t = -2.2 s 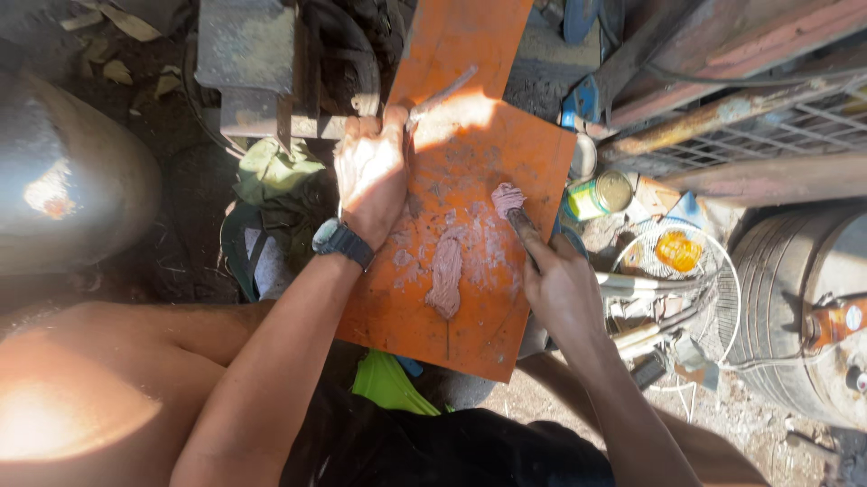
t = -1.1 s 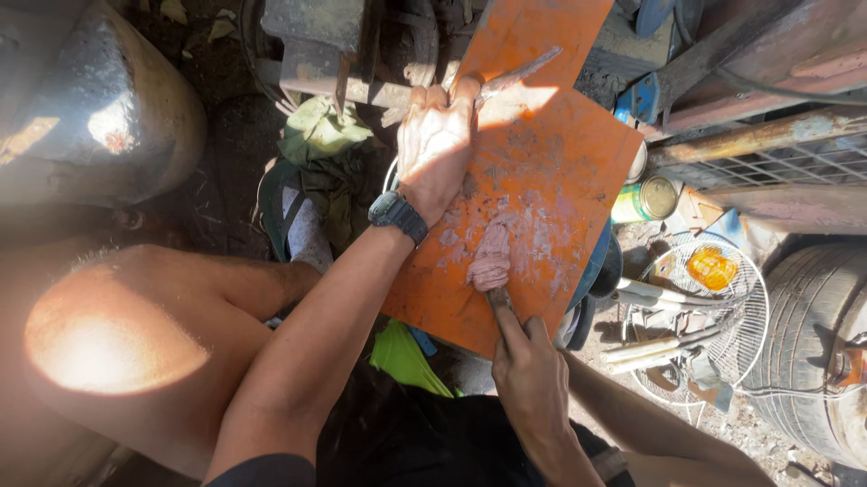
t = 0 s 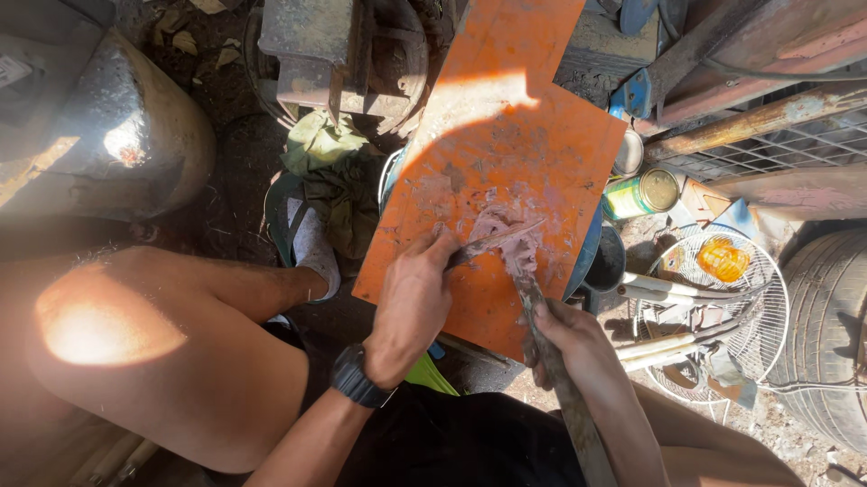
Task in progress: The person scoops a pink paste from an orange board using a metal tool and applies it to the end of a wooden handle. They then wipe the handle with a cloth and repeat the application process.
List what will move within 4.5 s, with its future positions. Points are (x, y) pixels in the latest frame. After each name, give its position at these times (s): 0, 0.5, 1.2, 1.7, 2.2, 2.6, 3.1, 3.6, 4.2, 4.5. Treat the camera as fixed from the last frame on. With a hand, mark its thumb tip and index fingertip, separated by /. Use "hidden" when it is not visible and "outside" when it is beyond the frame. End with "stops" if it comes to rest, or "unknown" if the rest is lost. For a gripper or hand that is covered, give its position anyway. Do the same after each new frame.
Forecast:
metal try square: (566, 386) (515, 343) (497, 318) (494, 322) (474, 307) (505, 279) (514, 363) (559, 370) (598, 363) (595, 387)
narrow metal spatula blade: (488, 242) (408, 67) (426, 70) (417, 71) (406, 72) (406, 72) (421, 72) stops
lump of pink paste: (508, 241) (501, 252) (499, 249) (497, 238) (492, 234) (494, 229) (500, 198) (515, 230) (515, 229) (515, 245)
left hand: (438, 267)/(455, 243) (402, 110)/(394, 100) (414, 119)/(404, 108) (411, 117)/(402, 109) (407, 114)/(399, 110) (409, 113)/(400, 109) stops
right hand: (538, 306)/(523, 322) (506, 355)/(510, 311) (484, 332)/(491, 318) (485, 337)/(491, 321) (466, 318)/(471, 292) (487, 283)/(494, 267) (487, 234)/(499, 224) (544, 271)/(532, 281) (559, 263)/(546, 265) (547, 302)/(545, 302)

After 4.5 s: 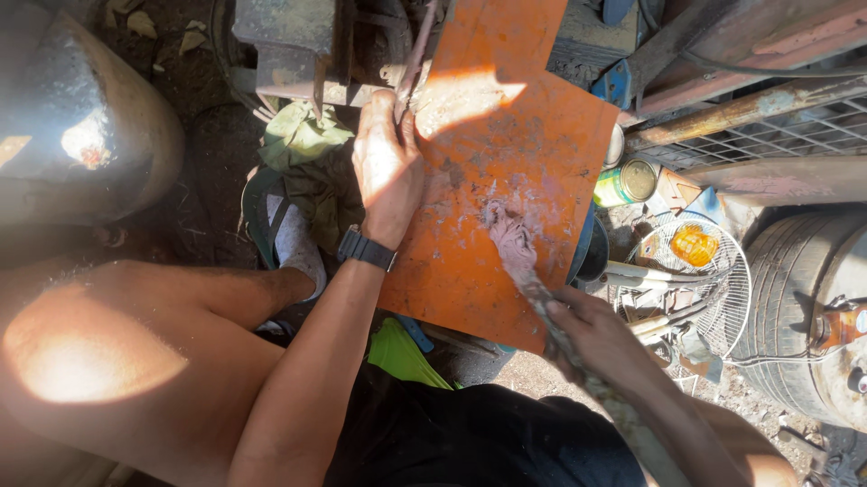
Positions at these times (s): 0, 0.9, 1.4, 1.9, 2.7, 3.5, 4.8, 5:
metal try square: (596, 379) (699, 331) (702, 322) (692, 320) (566, 331) (568, 302) (542, 261) (637, 275)
narrow metal spatula blade: (413, 65) (428, 73) (454, 79) (461, 79) (463, 72) (465, 79) (458, 83) (456, 77)
lump of pink paste: (512, 241) (510, 229) (510, 229) (511, 220) (502, 238) (497, 234) (483, 223) (464, 220)
left hand: (404, 113)/(391, 98) (411, 131)/(408, 107) (420, 151)/(415, 102) (419, 144)/(421, 106) (420, 140)/(418, 101) (423, 129)/(421, 101) (423, 137)/(424, 100) (419, 137)/(422, 100)
right hand: (546, 296)/(542, 296) (585, 271)/(566, 243) (589, 269)/(567, 241) (572, 264)/(559, 236) (547, 289)/(550, 306) (567, 314)/(562, 296) (525, 237)/(522, 235) (527, 246)/(516, 219)

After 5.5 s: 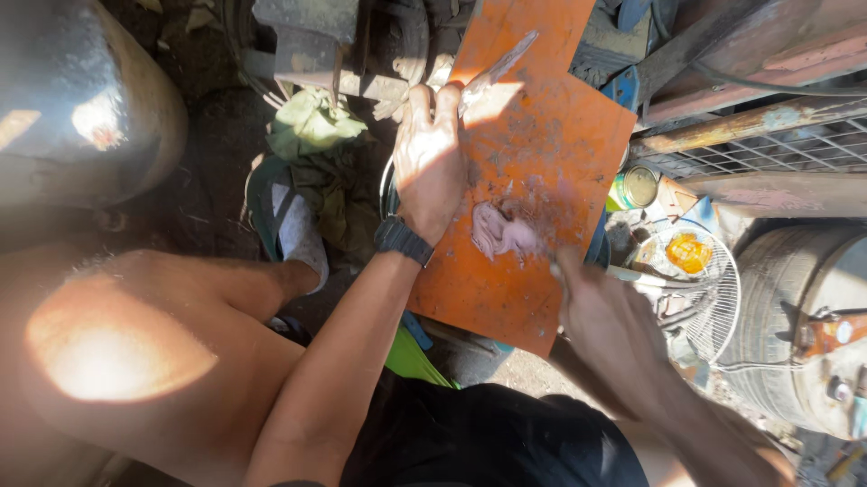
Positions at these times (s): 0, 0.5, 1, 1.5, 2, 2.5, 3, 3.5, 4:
metal try square: (569, 277) (657, 363) (554, 384) (571, 256) (561, 322) (541, 244) (582, 327) (601, 370) (609, 340)
lump of pink paste: (499, 233) (503, 238) (498, 237) (525, 228) (510, 244) (510, 226) (512, 234) stops
right hand: (575, 291)/(561, 255) (565, 296)/(553, 267) (510, 293)/(504, 308) (562, 262)/(561, 251) (554, 331)/(557, 322) (538, 255)/(543, 256) (574, 331)/(570, 336) (560, 279)/(560, 305) (566, 245)/(564, 272)

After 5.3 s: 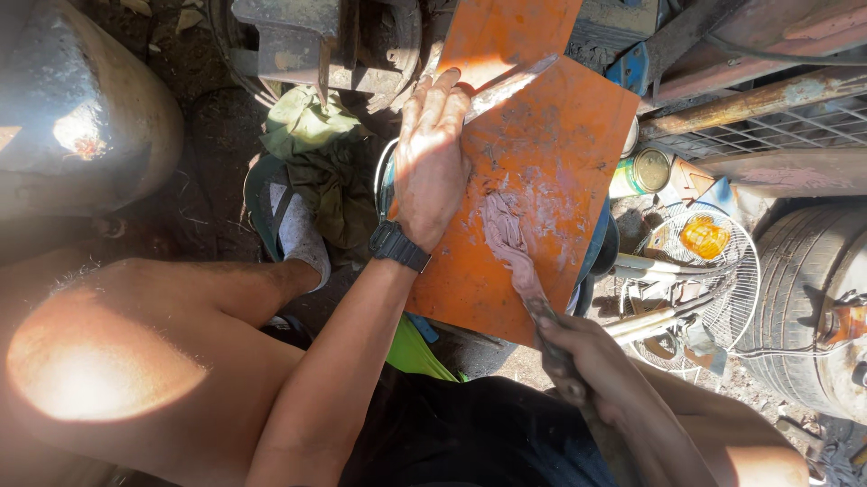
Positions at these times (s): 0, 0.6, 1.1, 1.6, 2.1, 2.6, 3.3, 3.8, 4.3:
metal try square: (583, 392) (528, 217) (656, 264) (630, 152) (614, 160) (643, 151) (664, 121) (637, 46) (598, 27)
narrow metal spatula blade: (501, 92) (495, 88) (499, 87) (500, 86) (502, 89) (547, 118) (679, 257) (593, 235) (546, 206)
lump of pink paste: (507, 233) (495, 206) (505, 219) (509, 215) stops
left hand: (446, 150)/(462, 97) (441, 145)/(456, 95) (451, 153)/(462, 95) (448, 145)/(466, 92) (446, 143)/(472, 92) (530, 177)/(526, 159) (635, 154)/(632, 125) (668, 35)/(658, 26) outside
right hand: (542, 315)/(544, 342) (537, 242)/(536, 234) (605, 242)/(569, 208) (608, 198)/(530, 171) (603, 207)/(557, 154) (623, 221)/(617, 180) (678, 274)/(652, 254) (614, 265)/(614, 248) (572, 240)/(570, 215)

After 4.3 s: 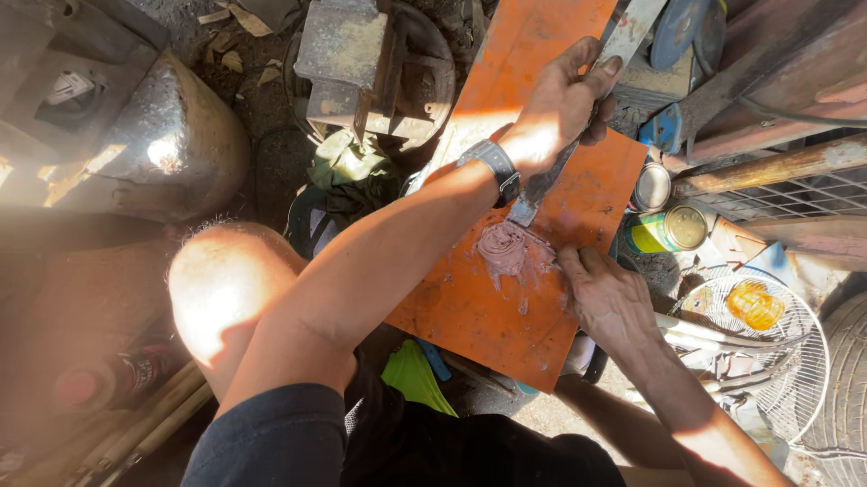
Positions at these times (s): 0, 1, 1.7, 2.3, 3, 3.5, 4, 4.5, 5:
metal try square: (593, 95) (565, 115) (575, 114) (569, 100) (573, 73) (543, 99) (521, 136) stops
narrow metal spatula blade: (549, 250) (555, 254) (553, 229) (538, 255) (557, 266) (570, 274) stops
curved sickle blade: hidden hidden hidden hidden hidden hidden hidden (789, 405) (781, 376)
pale wooden handle: hidden hidden hidden hidden hidden hidden hidden (692, 416) (770, 446)
left hand: (616, 64)/(612, 55) (600, 34)/(600, 74) (598, 45)/(608, 95) (600, 5)/(600, 61) (577, 96)/(556, 75) (551, 122)/(533, 92) (688, 335)/(691, 322) (615, 388)/(612, 357) (662, 409)/(661, 381)
right hand: (572, 284)/(571, 261) (615, 284)/(585, 254) (603, 263)/(582, 245) (580, 282)/(571, 260) (604, 302)/(568, 262) (639, 357)/(628, 334) (764, 382)/(741, 380) (637, 314)/(636, 315) (832, 440)/(818, 424)

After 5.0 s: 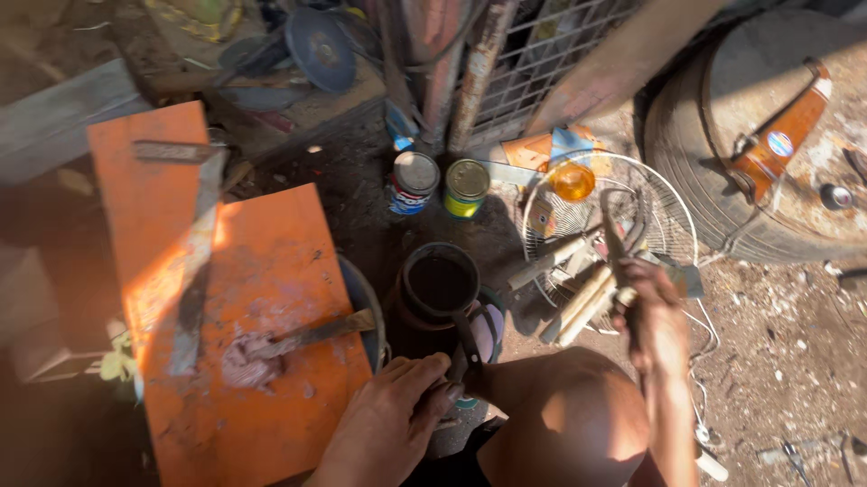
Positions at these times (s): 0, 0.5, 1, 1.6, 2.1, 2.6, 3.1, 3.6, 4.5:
curved sickle blade: (612, 233) (673, 3) (202, 162) (418, 236) (527, 283) (492, 246) (89, 429) outside outside
pale wooden handle: (629, 300) (509, 328) outside outside outside outside outside outside outside
olive green cloth: (117, 363) (117, 363) (117, 363) (117, 363) (117, 363) (117, 363) (117, 363) (117, 363) outside
left hand: (448, 393)/(444, 364) (396, 441)/(431, 374) outside outside outside outside outside outside outside
right hand: (636, 279)/(624, 271) (479, 414)/(469, 384) outside/(300, 424) outside (483, 307)/(474, 415) (380, 315)/(372, 338) outside (246, 443)/(257, 392) outside

